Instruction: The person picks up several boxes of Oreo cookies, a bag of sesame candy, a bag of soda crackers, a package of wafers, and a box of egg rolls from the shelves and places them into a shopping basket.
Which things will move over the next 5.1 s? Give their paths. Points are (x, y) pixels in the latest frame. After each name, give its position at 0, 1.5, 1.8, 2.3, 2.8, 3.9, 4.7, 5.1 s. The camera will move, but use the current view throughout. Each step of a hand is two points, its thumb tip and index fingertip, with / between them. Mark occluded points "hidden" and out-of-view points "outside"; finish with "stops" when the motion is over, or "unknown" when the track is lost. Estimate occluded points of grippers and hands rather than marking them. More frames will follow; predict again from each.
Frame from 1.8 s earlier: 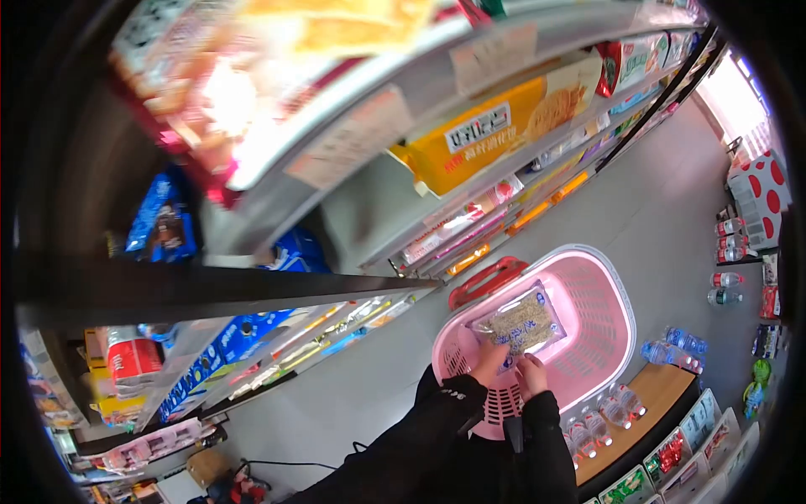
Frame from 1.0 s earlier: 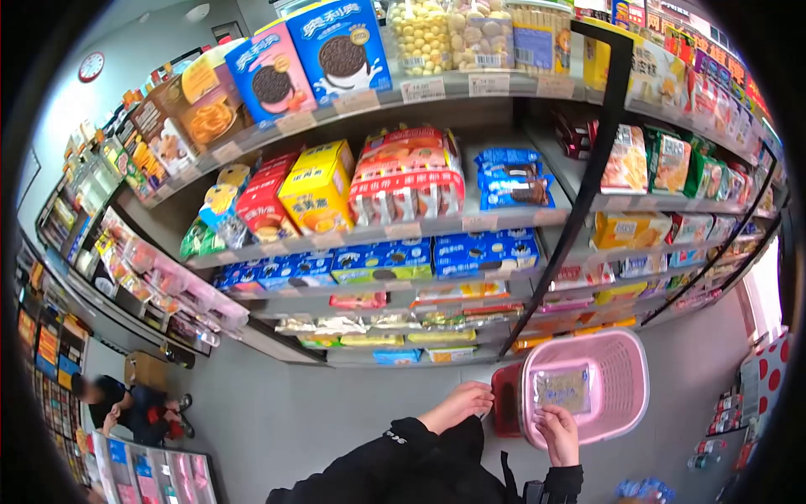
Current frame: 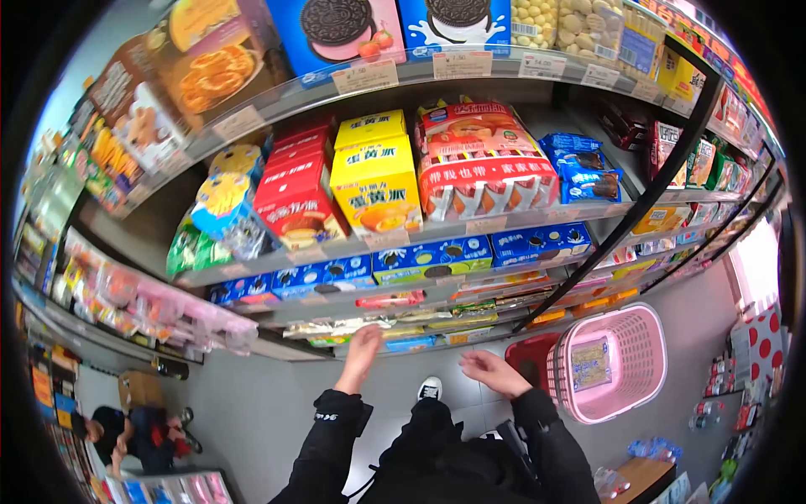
small red soda cracker pack: (390, 300) (511, 331) (610, 350) (574, 373) (563, 376) (574, 368) stops
orange and white wafer pack: (501, 282) (501, 282) (501, 282) (501, 282) (501, 282) hidden (546, 332) (617, 352)
left hand: (378, 337)/(378, 326) (480, 331)/(480, 320) (598, 344)/(597, 333) (582, 365)/(573, 363) (575, 366)/(564, 365) (446, 284)/(442, 278) (500, 335)/(498, 330) (600, 349)/(600, 341)
right hand: (466, 372)/(464, 358) (536, 346)/(544, 340) (621, 366)/(624, 364) (574, 389)/(575, 387) (561, 392)/(559, 393) (534, 277)/(540, 271) (586, 356)/(587, 354) (637, 377)/(641, 375)

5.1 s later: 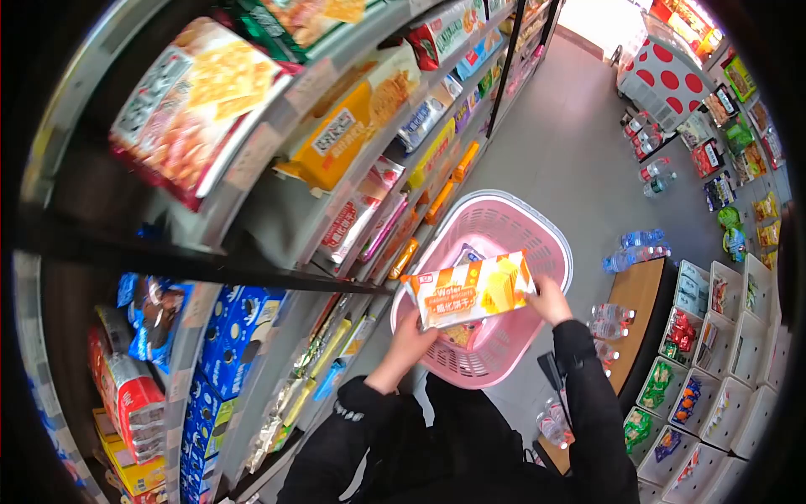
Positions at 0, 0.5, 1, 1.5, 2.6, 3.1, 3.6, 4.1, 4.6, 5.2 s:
red-edged rice cracker bag: hidden hidden hidden hidden hidden hidden (323, 338) (335, 377) (376, 416) (328, 402)
left hand: (432, 328)/(429, 312) (460, 302)/(462, 300) (463, 302)/(462, 298) (387, 400)/(394, 385) (287, 487)/(289, 477) (320, 415)/(324, 405) (310, 377)/(319, 370) (321, 395)/(330, 385) (358, 442)/(358, 423) (316, 428)/(310, 408)
right hand: (522, 296)/(527, 284) (515, 276)/(521, 267) (507, 277)/(511, 268) (432, 376)/(426, 359) (325, 435)/(321, 426) (328, 322)/(333, 320) (323, 346)/(324, 344) (351, 412)/(353, 409) (414, 465)/(412, 454) (370, 418)/(369, 398)

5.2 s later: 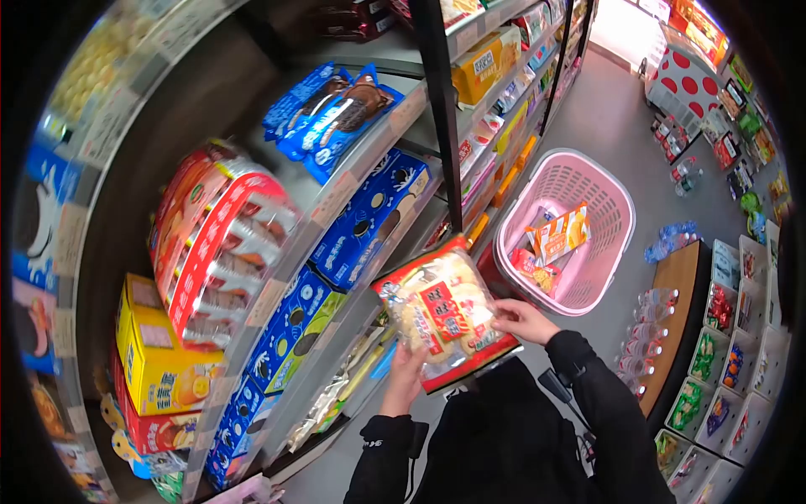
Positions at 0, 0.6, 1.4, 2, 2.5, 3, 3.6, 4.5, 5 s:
red-edged rice cracker bag: (445, 314) (413, 271) hidden hidden hidden hidden hidden hidden hidden
red-edged rice cracker bag: hidden hidden hidden hidden hidden hidden hidden (428, 269) (440, 294)
left hand: (426, 348)/(417, 329) (376, 295)/(370, 289) (378, 268)/(370, 263) (384, 274)/(375, 267) (406, 350)/(408, 345) (404, 341)/(407, 336) (410, 329)/(414, 325) (408, 294)/(404, 284) (419, 328)/(415, 319)
right hand: (493, 325)/(488, 308) (447, 249)/(447, 235) (447, 230)/(445, 219) (440, 269)/(440, 267) (433, 253)/(441, 263) (427, 258)/(439, 264) (428, 258)/(431, 263) (427, 286)/(427, 289) (477, 296)/(470, 299)

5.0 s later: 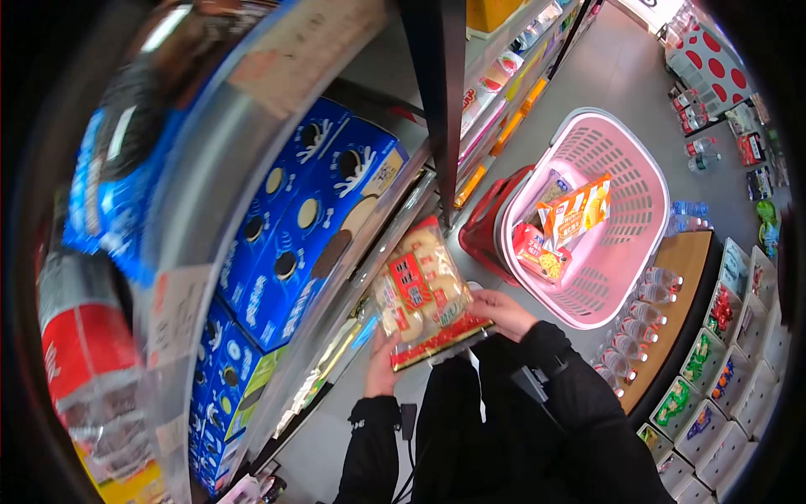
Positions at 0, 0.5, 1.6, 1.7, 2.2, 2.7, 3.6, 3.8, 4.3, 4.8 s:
red-edged rice cracker bag: (423, 294) (419, 384) (378, 264) (377, 265) hidden hidden hidden hidden hidden hidden
left hand: (396, 335)/(392, 317) (402, 436)/(391, 397) (339, 294)/(342, 281) (338, 307)/(342, 293) (334, 298)/(339, 284) (347, 276)/(341, 267) (310, 408)/(288, 389) (297, 450)/(278, 434) (316, 454)/(312, 444) (364, 378)/(362, 368)
right hand: (472, 305)/(461, 304) (492, 425)/(479, 401) (415, 226)/(410, 232) (417, 228)/(411, 234) (407, 216)/(401, 222) (405, 214)/(403, 218) (415, 319)/(411, 313) (405, 348)/(404, 346) (391, 319)/(395, 315) (392, 269)/(401, 254)

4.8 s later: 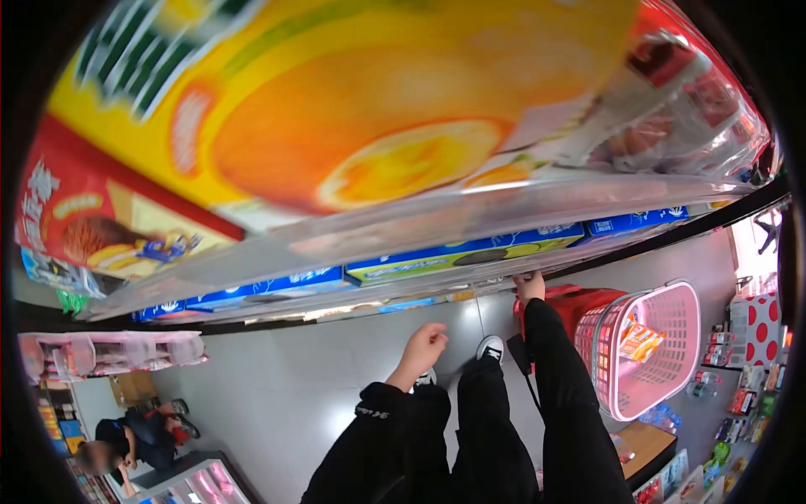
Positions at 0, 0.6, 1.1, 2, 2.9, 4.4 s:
green-edged bag of yellow rice crackers: hidden (518, 284) (540, 320) (503, 293) hidden hidden
left hand: (441, 339)/(444, 329) (467, 304)/(476, 309) (509, 348)/(506, 333) (470, 295)/(464, 278) (478, 262)/(473, 253) (358, 402)/(360, 392)
right hand: (511, 276)/(522, 271) (545, 291)/(548, 287) (564, 377)/(568, 372) (548, 317)/(543, 313) (558, 275)/(560, 258) (468, 272)/(473, 257)

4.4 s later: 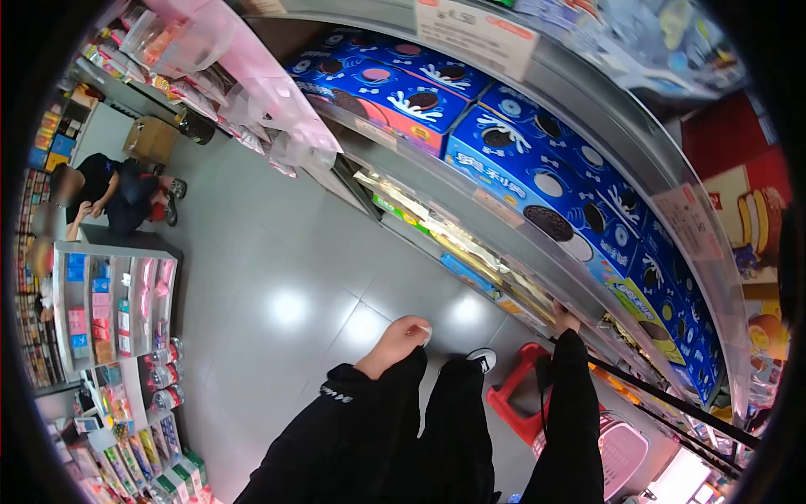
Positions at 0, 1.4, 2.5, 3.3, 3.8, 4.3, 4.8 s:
clear Soda Emperor cracker bag: hidden (504, 384) (523, 323) hidden hidden hidden hidden
left hand: (419, 334)/(426, 327) (464, 406)/(466, 387) (460, 342)/(466, 304) (550, 271)/(553, 252) (547, 274)/(550, 253) (472, 280)/(480, 264) (327, 283)/(337, 272)
right hand: (554, 303)/(565, 296) (515, 451)/(521, 456) (534, 393)/(542, 398) (606, 318)/(610, 312) (599, 325)/(603, 314) (525, 349)/(525, 339) (486, 268)/(501, 262)

